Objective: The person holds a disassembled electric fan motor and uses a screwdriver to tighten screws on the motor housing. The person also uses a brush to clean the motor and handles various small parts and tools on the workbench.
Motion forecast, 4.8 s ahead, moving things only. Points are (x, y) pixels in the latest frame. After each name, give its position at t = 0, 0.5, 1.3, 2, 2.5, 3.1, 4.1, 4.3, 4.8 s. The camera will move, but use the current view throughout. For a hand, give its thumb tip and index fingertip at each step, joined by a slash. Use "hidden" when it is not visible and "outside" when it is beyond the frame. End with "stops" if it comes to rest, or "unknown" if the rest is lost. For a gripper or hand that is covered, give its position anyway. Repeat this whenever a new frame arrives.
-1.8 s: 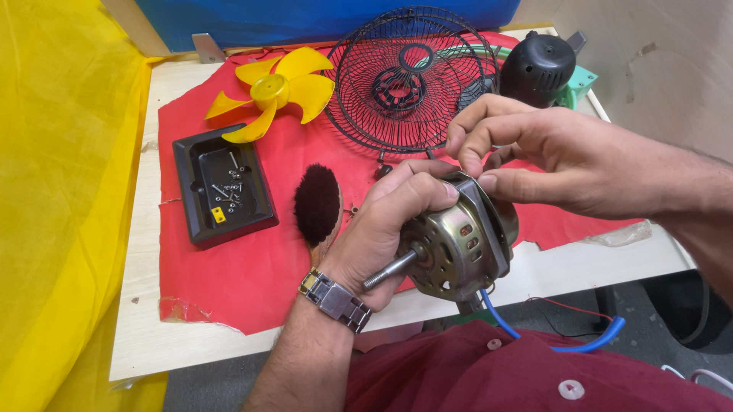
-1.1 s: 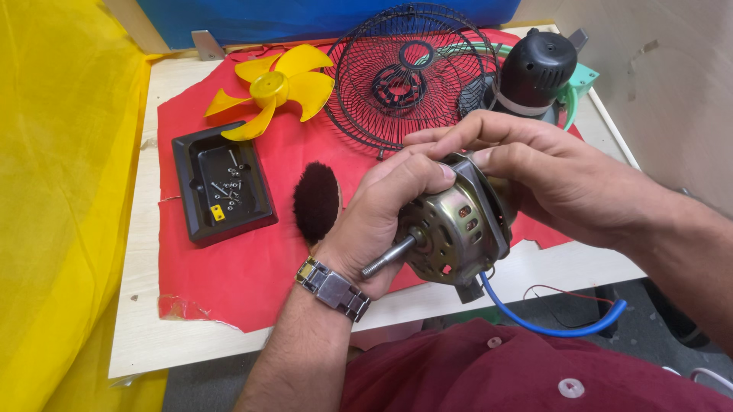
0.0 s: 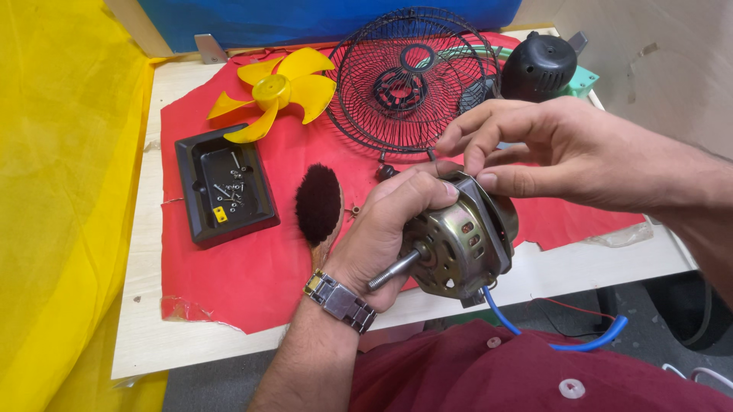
metal fan motor with blue cable: (460, 238) (444, 233) (446, 237) (444, 220) (405, 177) (428, 189) (218, 257) (179, 253) (160, 240)
left hand: (442, 187)/(471, 170) (427, 182)/(449, 163) (441, 190)/(462, 169) (416, 176)/(439, 158) (348, 147)/(396, 135) (404, 163)/(420, 157) (186, 237)/(211, 238) (146, 235)/(173, 239) (126, 219)/(155, 229)
right hand: (487, 181)/(477, 180) (468, 173)/(459, 176) (488, 197)/(479, 188) (482, 155)/(456, 150) (452, 225)/(449, 134) (461, 187)/(432, 158) (221, 180)/(229, 182) (193, 169)/(205, 167) (179, 167)/(186, 156)

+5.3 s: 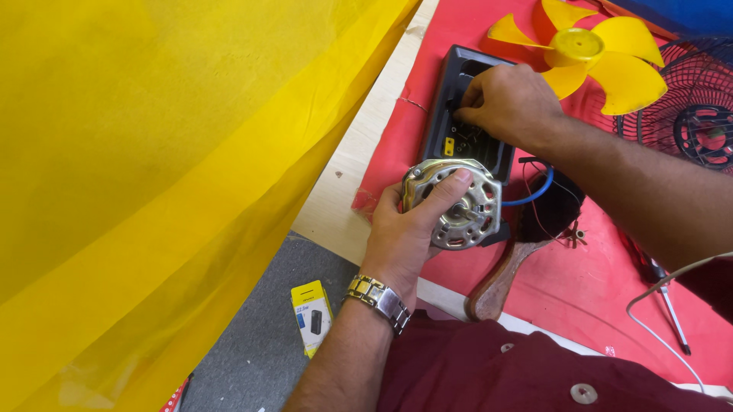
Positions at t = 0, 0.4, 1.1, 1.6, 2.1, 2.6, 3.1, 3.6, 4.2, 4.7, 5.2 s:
metal fan motor with blue cable: (454, 204) (456, 205) (468, 205) (522, 233) (642, 345) (634, 360) (616, 349) (629, 359) (655, 376) (665, 378) (664, 385)
long silver screw: hidden hidden hidden hidden (645, 284) (664, 291) (685, 298) (708, 306) outside outside (727, 385)
left hand: (462, 178)/(435, 178) (464, 180)/(444, 177) (477, 181)/(450, 176) (540, 210)/(529, 201) (679, 333)/(639, 296) (671, 342)/(643, 318) (608, 293)/(630, 310) (626, 312)/(638, 314) (662, 320)/(651, 320) (673, 318)/(662, 330) (686, 327)/(656, 330)
right hand: (461, 118)/(470, 106) (474, 118)/(477, 102) (469, 137)/(468, 121) (531, 139)/(530, 139) (649, 295)/(637, 292) (649, 326)/(642, 323) (665, 305)/(653, 304) (713, 317)/(683, 307) outside outside outside/(723, 383)

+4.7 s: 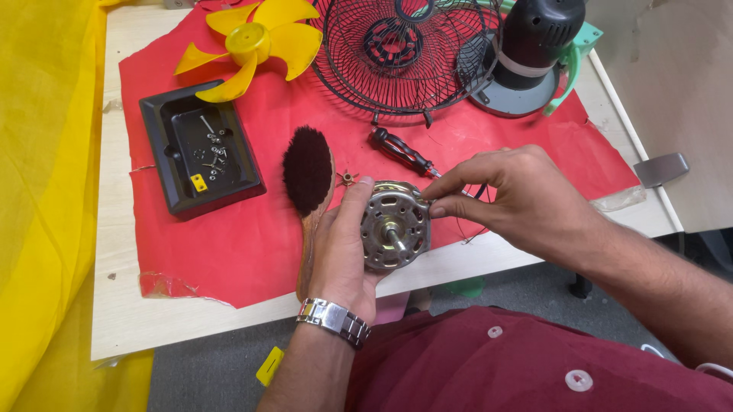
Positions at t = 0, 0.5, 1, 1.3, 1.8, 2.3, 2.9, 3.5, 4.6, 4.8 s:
metal fan motor with blue cable: (393, 225) (397, 230) (398, 229) (399, 233) (398, 237) (383, 241) (381, 231) (389, 232) (402, 226) (405, 227)
long silver screw: (423, 200) (425, 201) (425, 201) (427, 206) (424, 209) (414, 220) (417, 208) (424, 203) (416, 186) (420, 188)
left hand: (360, 182)/(377, 193) (369, 182)/(378, 196) (368, 182)/(380, 195) (371, 185)/(388, 196) (368, 188)/(388, 200) (355, 193)/(383, 201) (361, 201)/(367, 194) (384, 197)/(379, 197) (414, 209)/(389, 188) (421, 209)/(396, 184)
right hand: (436, 211)/(427, 192) (433, 203)/(428, 200) (423, 204)/(417, 197) (426, 214)/(419, 207) (427, 211)/(417, 204) (423, 187)/(418, 178) (408, 185)/(412, 178) (428, 182)/(422, 199) (427, 181)/(423, 180) (431, 186)/(422, 181)

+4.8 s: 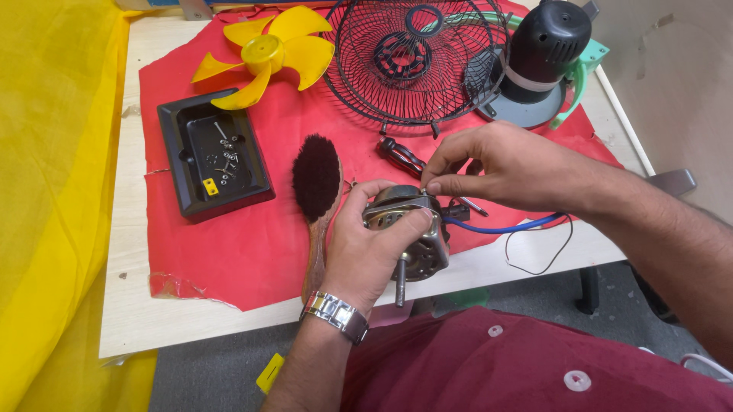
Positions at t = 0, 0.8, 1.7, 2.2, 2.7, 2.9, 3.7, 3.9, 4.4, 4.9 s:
metal fan motor with blue cable: (409, 232) (406, 222) (413, 217) (418, 215) (428, 214) (432, 216) (428, 212) (431, 216) (425, 212) (424, 215)
long silver screw: (424, 195) (427, 189) (443, 188) (450, 185) (461, 185) hidden hidden hidden hidden hidden
small metal nut: (424, 190) (426, 182) (443, 182) (450, 178) (459, 178) hidden hidden hidden hidden hidden
left hand: (425, 214)/(400, 190) (433, 217)/(400, 182) (441, 217)/(403, 170) (448, 216)/(416, 167) (459, 219)/(429, 166) (464, 222)/(434, 170) (458, 216)/(426, 166) (463, 217)/(433, 167) (456, 216)/(425, 165) (456, 218)/(425, 169)
right hand: (435, 193)/(426, 187) (436, 185)/(429, 172) (452, 185)/(441, 173) (457, 179)/(452, 174) (458, 170)/(452, 172) (451, 172)/(454, 180) (449, 166)/(449, 179) (439, 159)/(448, 184) (454, 162)/(441, 180) (452, 175)/(438, 184)

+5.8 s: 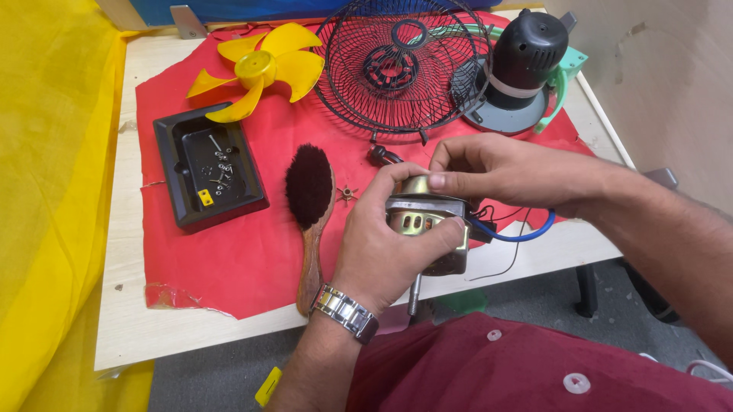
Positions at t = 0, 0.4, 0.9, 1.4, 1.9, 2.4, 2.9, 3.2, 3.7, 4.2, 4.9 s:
metal fan motor with blue cable: (426, 223) (423, 220) (425, 220) (420, 217) (415, 214) (415, 213) (423, 216) (413, 210) (416, 213) (420, 211) (408, 233)
left hand: (457, 227)/(428, 180) (456, 223)/(425, 175) (459, 223)/(430, 174) (453, 220)/(423, 170) (446, 213)/(416, 167) (445, 214)/(414, 166) (451, 214)/(427, 170) (439, 205)/(414, 161) (443, 207)/(420, 162) (439, 203)/(420, 153) (423, 220)/(399, 181)
right hand: (432, 184)/(436, 197) (436, 178)/(435, 191) (426, 176)/(431, 182) (435, 174)/(437, 180) (443, 164)/(434, 174) (444, 173)/(433, 174) (424, 169)/(437, 175) (453, 177)/(436, 177) (453, 177)/(445, 181) (451, 165)/(432, 162) (407, 180)/(399, 187)

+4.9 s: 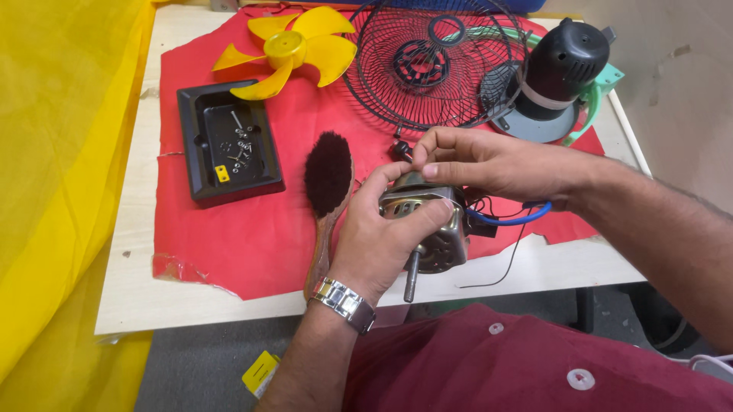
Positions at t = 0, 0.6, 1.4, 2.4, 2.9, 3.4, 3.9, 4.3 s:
metal fan motor with blue cable: (424, 221) (396, 236) (375, 238) (408, 213) (392, 206) (389, 200) stops
black and red screwdriver: (402, 151) (402, 151) (440, 183) (516, 141) (512, 128) (481, 122) (460, 110) (458, 116)
left hand: (442, 209)/(420, 170) (404, 215)/(385, 187) (349, 200)/(365, 197) (404, 160)/(381, 198) (367, 166)/(355, 181) (406, 216)/(362, 169) (416, 218)/(418, 191) (420, 211)/(417, 189)
right hand: (429, 170)/(419, 176) (418, 187)/(405, 192) (452, 211)/(460, 190) (531, 154)/(503, 160) (505, 144)/(493, 128) (478, 128)/(470, 97) (456, 120)/(447, 92) (453, 126)/(443, 99)

